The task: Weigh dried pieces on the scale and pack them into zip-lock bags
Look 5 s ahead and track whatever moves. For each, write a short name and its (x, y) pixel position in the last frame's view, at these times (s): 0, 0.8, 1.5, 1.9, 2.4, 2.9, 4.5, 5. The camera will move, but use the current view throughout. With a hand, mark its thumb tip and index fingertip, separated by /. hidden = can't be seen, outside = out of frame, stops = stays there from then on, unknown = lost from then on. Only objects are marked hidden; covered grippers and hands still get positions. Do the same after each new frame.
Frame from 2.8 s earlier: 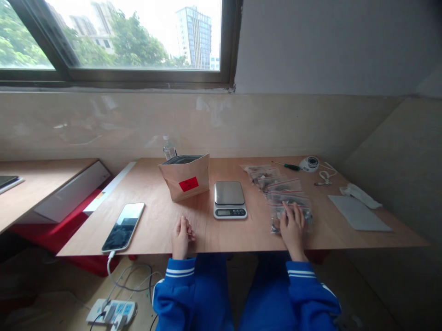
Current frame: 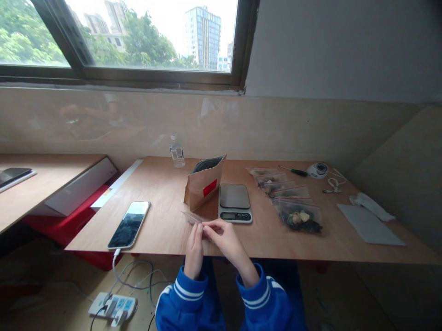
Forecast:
clear zip-lock bag: (201, 227) (205, 229) (204, 230) (203, 231) (209, 225) (209, 223) (197, 217) (202, 216)
left hand: (200, 226)/(203, 222) (202, 224)/(206, 236) (201, 223)/(204, 235) (201, 224)/(202, 236) (199, 225)/(200, 240) (212, 233)/(200, 214) unknown
right hand: (203, 227)/(200, 227) (201, 225)/(203, 228) (205, 225)/(203, 227) (201, 224)/(201, 230) (220, 207)/(223, 210) (213, 204)/(216, 205) (196, 219)/(183, 215) (198, 217)/(190, 207)

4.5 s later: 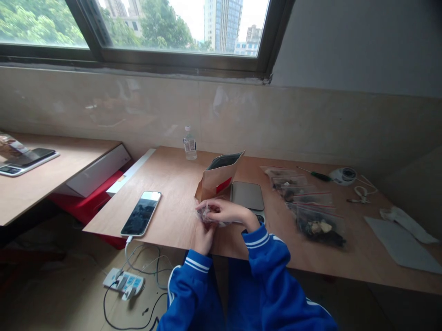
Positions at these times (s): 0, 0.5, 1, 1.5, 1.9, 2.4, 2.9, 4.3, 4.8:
bunch of dried pieces: hidden hidden hidden hidden (216, 205) (219, 206) (238, 165) hidden hidden
right hand: (208, 217)/(195, 210) (209, 214)/(201, 203) (212, 218)/(207, 205) (213, 215)/(213, 206) (213, 214)/(208, 204) (215, 210)/(208, 205) (236, 173)/(229, 164) (216, 221)/(205, 203) (212, 220)/(201, 218)

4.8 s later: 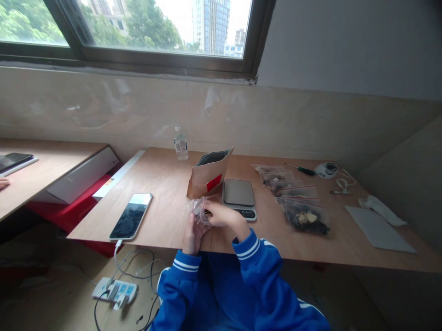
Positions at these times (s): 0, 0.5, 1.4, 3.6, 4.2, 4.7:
clear zip-lock bag: (200, 211) (200, 214) (204, 212) (213, 212) (225, 209) (220, 212)
bunch of dried pieces: (207, 214) (206, 215) (210, 203) hidden hidden hidden
left hand: (193, 212)/(200, 204) (194, 211)/(200, 204) (192, 211)/(194, 202) (198, 209)/(205, 200) (207, 204)/(213, 195) (204, 204)/(212, 199)
right hand: (205, 218)/(194, 217) (206, 218)/(199, 211) (211, 206)/(206, 201) (213, 204)/(208, 195) (216, 217)/(210, 215) (217, 232)/(203, 218)

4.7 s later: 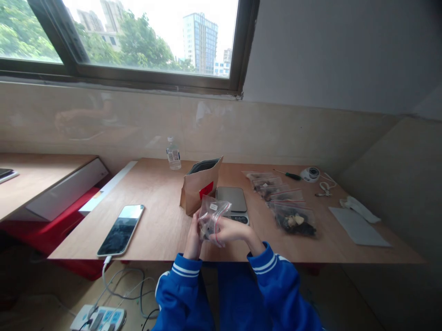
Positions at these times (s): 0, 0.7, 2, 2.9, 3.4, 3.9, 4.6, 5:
clear zip-lock bag: (213, 220) (213, 215) (207, 218) (217, 214) (203, 231) (192, 233) (194, 228) (182, 229)
clear zip-lock bag: (296, 220) (296, 220) (296, 220) (296, 220) (296, 220) (290, 219) (294, 221) (219, 219)
bunch of dried pieces: (209, 229) hidden (205, 162) hidden hidden hidden hidden hidden
left hand: (197, 213)/(205, 207) (206, 226)/(207, 220) (194, 226)/(195, 224) (204, 234)/(207, 223) (195, 215)/(198, 225) (177, 218)/(173, 213) (204, 220)/(201, 209) (226, 229)/(233, 234)

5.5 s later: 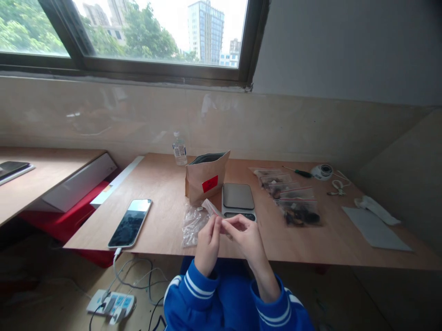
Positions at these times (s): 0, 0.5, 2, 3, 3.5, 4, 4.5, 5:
clear zip-lock bag: (216, 216) (239, 232) (207, 211) (205, 207) (204, 206) (207, 204) (207, 204) (205, 207)
bunch of dried pieces: hidden hidden hidden (214, 198) (213, 191) (225, 155) (201, 159) hidden
left hand: (223, 219)/(225, 229) (223, 229)/(224, 250) (218, 218)/(214, 206) (217, 215)/(214, 207) (213, 213)/(211, 205) (215, 213)/(213, 206) (215, 213)/(214, 209) (216, 216)/(210, 202)
right hand: (223, 220)/(222, 224) (270, 207)/(271, 223) (208, 219)/(203, 211) (212, 202)/(206, 200) (218, 190)/(216, 186) (226, 157)/(228, 152) (211, 161)/(202, 160) (220, 205)/(211, 204)

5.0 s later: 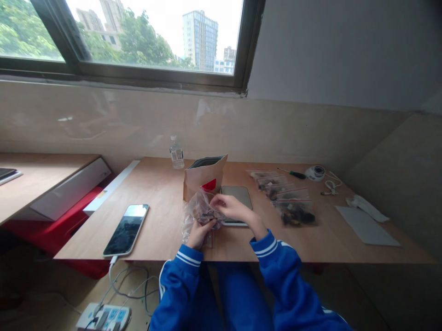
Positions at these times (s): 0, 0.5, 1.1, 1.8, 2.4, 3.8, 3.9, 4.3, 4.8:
bunch of dried pieces: hidden (210, 213) (213, 208) (218, 186) (209, 156) hidden hidden hidden hidden
bunch of dried pieces: hidden hidden hidden hidden hidden (214, 215) (214, 214) (221, 204) (220, 211)
left hand: (215, 219)/(208, 205) (216, 222)/(205, 203) (209, 219)/(205, 206) (207, 218)/(206, 207) (207, 218)/(205, 208) (199, 207)/(206, 201) (199, 207)/(208, 202) (207, 220)/(203, 200) (206, 227)/(204, 218)
right hand: (218, 208)/(209, 208) (210, 220)/(195, 212) (211, 212)/(204, 208) (209, 185)/(208, 180) (205, 158)/(202, 155) (213, 219)/(206, 218) (213, 219)/(207, 219) (213, 210)/(212, 209) (209, 216)/(207, 215)

